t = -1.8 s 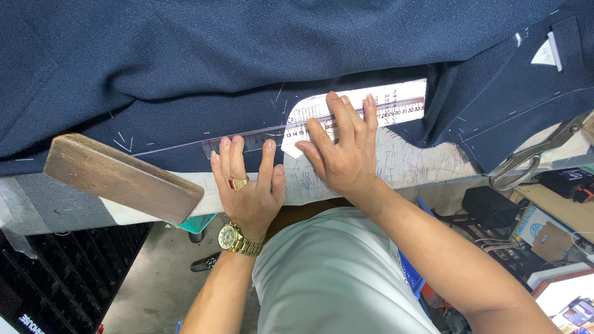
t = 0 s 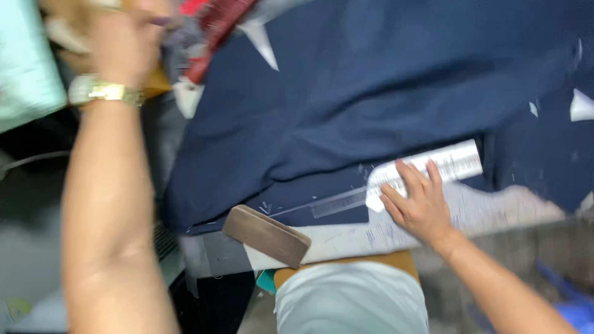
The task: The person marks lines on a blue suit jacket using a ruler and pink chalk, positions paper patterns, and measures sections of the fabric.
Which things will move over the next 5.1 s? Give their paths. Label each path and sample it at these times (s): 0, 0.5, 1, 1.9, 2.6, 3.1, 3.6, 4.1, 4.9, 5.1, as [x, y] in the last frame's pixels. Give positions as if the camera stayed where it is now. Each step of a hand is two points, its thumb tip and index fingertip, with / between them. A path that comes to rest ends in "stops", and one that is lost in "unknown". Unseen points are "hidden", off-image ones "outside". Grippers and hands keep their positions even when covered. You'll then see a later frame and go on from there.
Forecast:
pink tailor's chalk: [162, 20] hidden hidden [393, 165] [386, 164] [384, 165] [377, 167] stops
right hand: [382, 194]/[384, 189] [381, 196]/[379, 182] [377, 192]/[385, 189] [388, 187]/[390, 183] [391, 187]/[387, 183] [389, 187]/[386, 183] [386, 186]/[386, 184] stops

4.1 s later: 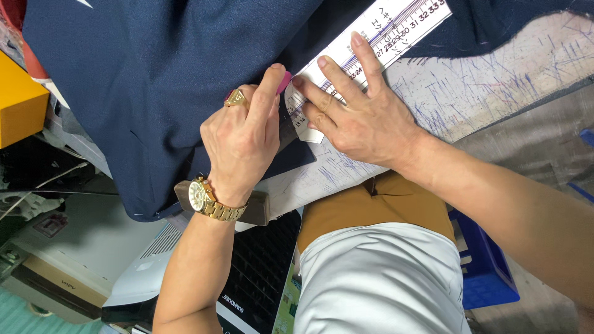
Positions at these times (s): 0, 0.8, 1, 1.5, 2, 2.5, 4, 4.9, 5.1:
pink tailor's chalk: [283, 83] [281, 81] [277, 88] [272, 90] [274, 115] [284, 81] [269, 103] [315, 181] [229, 164]
left hand: [268, 92]/[277, 67] [269, 90]/[275, 64] [267, 98]/[271, 70] [264, 100]/[263, 74] [275, 124]/[260, 94] [264, 91]/[278, 68] [268, 110]/[254, 79] [313, 190]/[298, 164] [243, 171]/[208, 158]
right hand: [300, 106]/[307, 98] [300, 106]/[308, 101] [300, 106]/[311, 102] [299, 109]/[309, 104] [299, 111]/[309, 102] [306, 107]/[309, 102] [297, 111]/[306, 99] [304, 114]/[312, 109] [298, 125]/[302, 109]

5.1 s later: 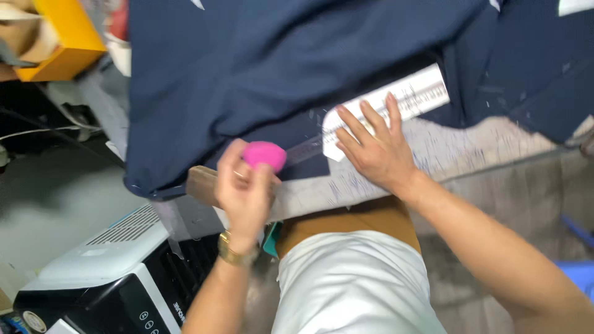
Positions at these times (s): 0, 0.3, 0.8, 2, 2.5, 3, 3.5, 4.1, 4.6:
pink tailor's chalk: [265, 156] [54, 8] hidden hidden hidden hidden hidden hidden hidden
left hand: [273, 165]/[249, 145] [59, 21]/[59, 26] [94, 13]/[97, 23] [323, 118]/[334, 112] stops
right hand: [334, 140]/[339, 130] [334, 140]/[338, 132] [336, 138]/[342, 133] [434, 48]/[426, 35] [450, 44]/[447, 46] [439, 99]/[437, 88] [434, 84]/[438, 65] [441, 87]/[444, 66] [425, 106]/[428, 87]

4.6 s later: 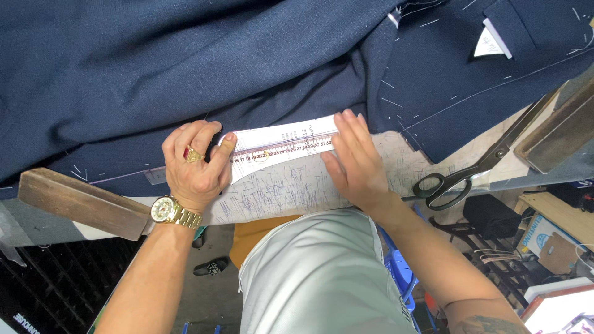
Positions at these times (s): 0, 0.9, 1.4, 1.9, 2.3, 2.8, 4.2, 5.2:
clear plastic ruler: [243, 157] [243, 157] [243, 157] [243, 157] [243, 157] [273, 178] [295, 200] [295, 200]
white paper collar pattern: [276, 143] [276, 143] [276, 143] [276, 143] [276, 143] [276, 143] [278, 165] [270, 142]
left hand: [219, 143]/[235, 137] [220, 143]/[235, 138] [220, 143]/[236, 137] [221, 142]/[235, 138] [223, 144]/[228, 143] [202, 180]/[207, 168] [190, 205]/[187, 194] [203, 186]/[208, 174]
right hand: [322, 153]/[329, 133] [333, 144]/[338, 124] [339, 132]/[345, 113] [344, 133]/[350, 116] [340, 140]/[344, 127] [307, 206]/[309, 189] [289, 168]/[287, 147] [270, 129]/[272, 126]

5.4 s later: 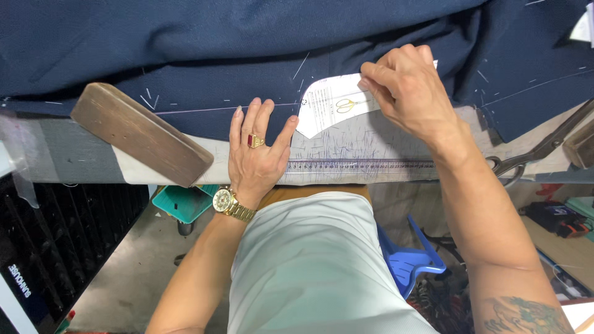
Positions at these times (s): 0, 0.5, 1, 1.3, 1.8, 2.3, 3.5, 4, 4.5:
left hand: [280, 135]/[296, 118] [281, 135]/[296, 115] [284, 134]/[288, 113] [283, 134]/[288, 111] [281, 135]/[297, 112] [284, 130]/[297, 111] [285, 128]/[287, 105] stops
right hand: [363, 82]/[362, 75] [330, 113]/[344, 99] [309, 125]/[328, 106] [311, 121]/[329, 106] [312, 120]/[328, 105] [305, 121]/[321, 103] [307, 118]/[326, 105] stops

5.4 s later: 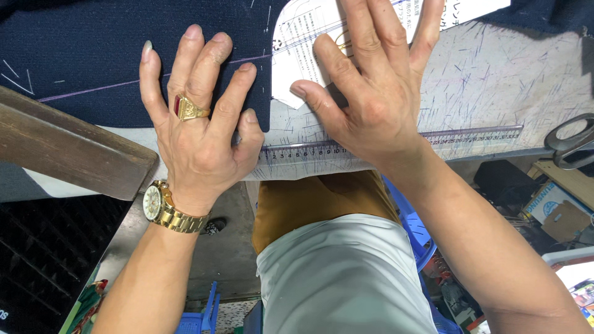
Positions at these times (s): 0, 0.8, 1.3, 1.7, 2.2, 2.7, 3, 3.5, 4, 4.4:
white paper collar pattern: [385, 26] [384, 17] [385, 21] [385, 19] [385, 13] [385, 15] [385, 28] [381, 31] stops
left hand: [244, 106]/[252, 70] [250, 110]/[273, 80] [248, 109]/[275, 80] [247, 111]/[274, 81] [242, 107]/[273, 81] [244, 107]/[274, 82] [244, 109]/[273, 79] stops
right hand: [289, 77]/[324, 53] [286, 82]/[320, 53] [287, 86]/[323, 56] [287, 85]/[321, 56] [290, 82]/[318, 62] [287, 84]/[318, 61] [286, 90]/[319, 58] [289, 84]/[318, 57] stops

